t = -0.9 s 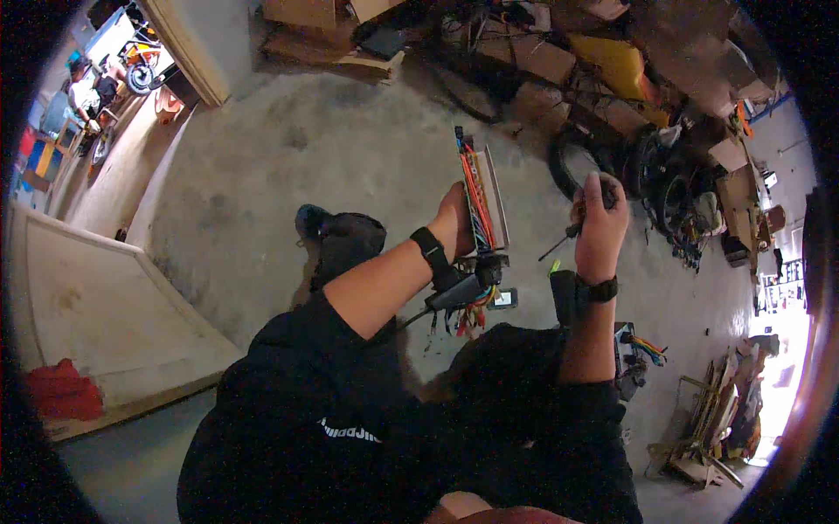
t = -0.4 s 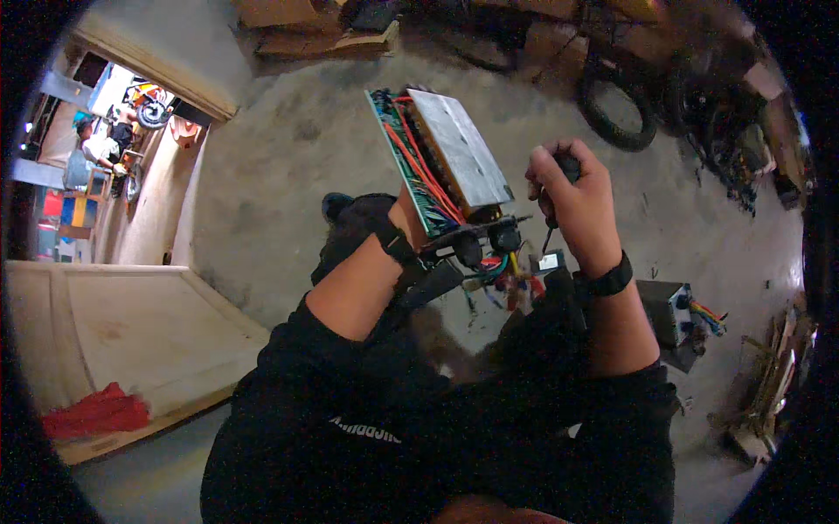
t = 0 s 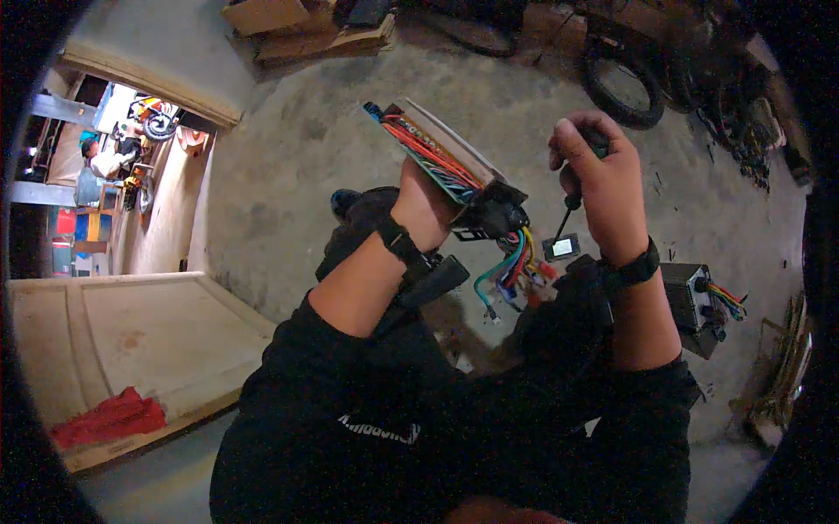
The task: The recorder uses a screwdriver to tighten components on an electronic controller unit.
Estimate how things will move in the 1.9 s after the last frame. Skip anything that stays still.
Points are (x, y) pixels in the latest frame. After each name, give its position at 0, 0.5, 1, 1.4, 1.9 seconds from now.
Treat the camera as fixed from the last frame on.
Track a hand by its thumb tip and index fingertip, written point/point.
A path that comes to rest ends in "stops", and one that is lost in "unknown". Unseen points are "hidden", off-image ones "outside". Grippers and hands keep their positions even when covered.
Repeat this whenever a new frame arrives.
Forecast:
green controller circuit board with wires and heat sink: (439, 161) (503, 223) (522, 228) (529, 221) (513, 218)
left hand: (430, 133)/(467, 144) (492, 181)/(519, 200) (492, 183)/(537, 197) (493, 183)/(533, 196) (486, 173)/(527, 181)
right hand: (560, 126)/(557, 129) (547, 149)/(546, 137) (548, 165)/(547, 148) (556, 165)/(557, 150) (539, 170)/(539, 156)

